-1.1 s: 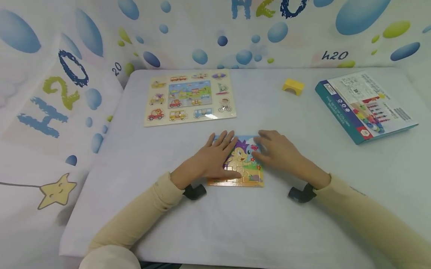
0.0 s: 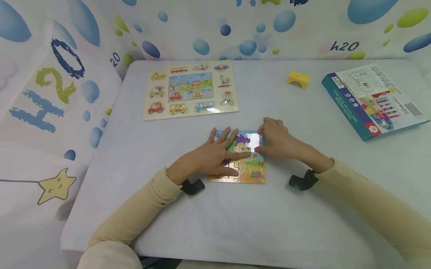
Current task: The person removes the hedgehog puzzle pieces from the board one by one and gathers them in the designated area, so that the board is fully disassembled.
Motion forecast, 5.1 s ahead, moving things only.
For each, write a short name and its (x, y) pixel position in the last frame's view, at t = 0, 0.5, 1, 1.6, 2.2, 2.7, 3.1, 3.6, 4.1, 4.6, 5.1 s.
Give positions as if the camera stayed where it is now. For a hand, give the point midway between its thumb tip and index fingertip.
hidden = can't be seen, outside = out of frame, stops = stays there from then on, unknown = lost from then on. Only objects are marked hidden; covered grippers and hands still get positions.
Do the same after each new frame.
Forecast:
jigsaw piece with cloud and pink butterfly: (253, 142) (253, 142) (254, 141) (253, 141) (258, 143) (316, 139) (324, 140) stops
right hand: (253, 142) (251, 141) (252, 142) (253, 142) (258, 144) (314, 141) (322, 141) (276, 139) (245, 145) (241, 144) (242, 141)

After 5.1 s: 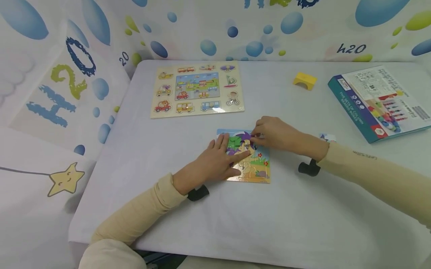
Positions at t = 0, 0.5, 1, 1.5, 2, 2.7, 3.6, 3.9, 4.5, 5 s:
jigsaw piece with purple spikes and green leaf: (242, 137) (263, 131) (298, 135) (303, 138) stops
jigsaw corner piece with blue sky and green leaf: (230, 139) (230, 139) (230, 139) (230, 139) (230, 139) (230, 139) (227, 139) (230, 134) (274, 128) (277, 136)
right hand: (247, 141) (269, 133) (304, 137) (308, 141) (306, 140) (231, 140) (228, 137) (232, 131) (275, 127) (277, 134)

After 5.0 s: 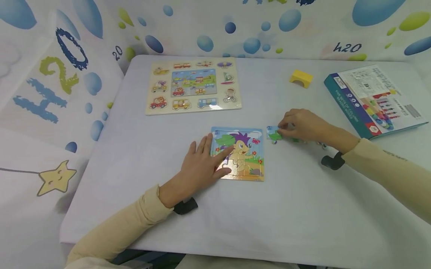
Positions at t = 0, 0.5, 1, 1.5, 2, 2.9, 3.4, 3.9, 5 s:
jigsaw piece with hedgehog snout and red flower: (253, 153) (253, 153) (253, 153) (253, 153) (253, 153) (251, 152) (253, 155) (274, 152) (326, 160)
left hand: (226, 158) (226, 158) (232, 166) (237, 172) unknown
right hand: (274, 132) (274, 132) (254, 149) (252, 155) (251, 152) (248, 153) (250, 160) (276, 155) (330, 164)

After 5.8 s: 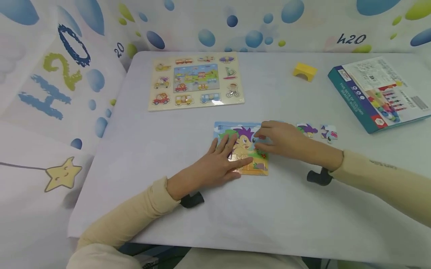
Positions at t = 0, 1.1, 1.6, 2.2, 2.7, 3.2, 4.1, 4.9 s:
jigsaw piece with tan hedgehog body: (241, 149) (240, 147) (247, 140) (299, 138) (309, 151) (308, 151) hidden hidden
right hand: (251, 144) (239, 146) (248, 137) (300, 137) (308, 152) (307, 152) (235, 148) (229, 150)

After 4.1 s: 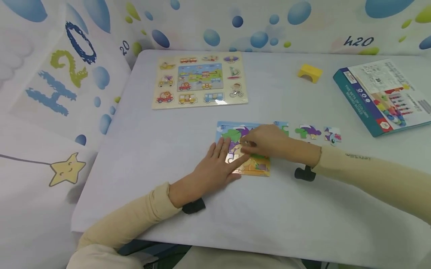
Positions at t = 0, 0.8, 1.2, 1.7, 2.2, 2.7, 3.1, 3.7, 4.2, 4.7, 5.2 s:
jigsaw piece with purple spikes and red flowers: (230, 146) (230, 146) (230, 146) (228, 145) (230, 138) (280, 136) (285, 152) (284, 153) hidden hidden hidden
left hand: (239, 165) (237, 165) (232, 175) (238, 181) (236, 179) unknown
right hand: (238, 148) (231, 150) (231, 150) (232, 149) (236, 140) (286, 141) (290, 157) (282, 157) (255, 163) stops

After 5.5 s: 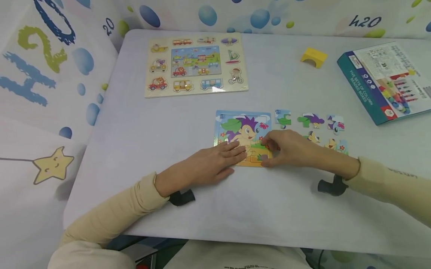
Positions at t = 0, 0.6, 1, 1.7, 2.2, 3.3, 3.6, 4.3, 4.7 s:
jigsaw corner piece with orange ground and rock: (260, 154) (260, 155) (284, 155) (345, 172) (341, 173) hidden hidden hidden hidden
right hand: (257, 155) (257, 158) (282, 158) (342, 177) (340, 172) (250, 157) stops

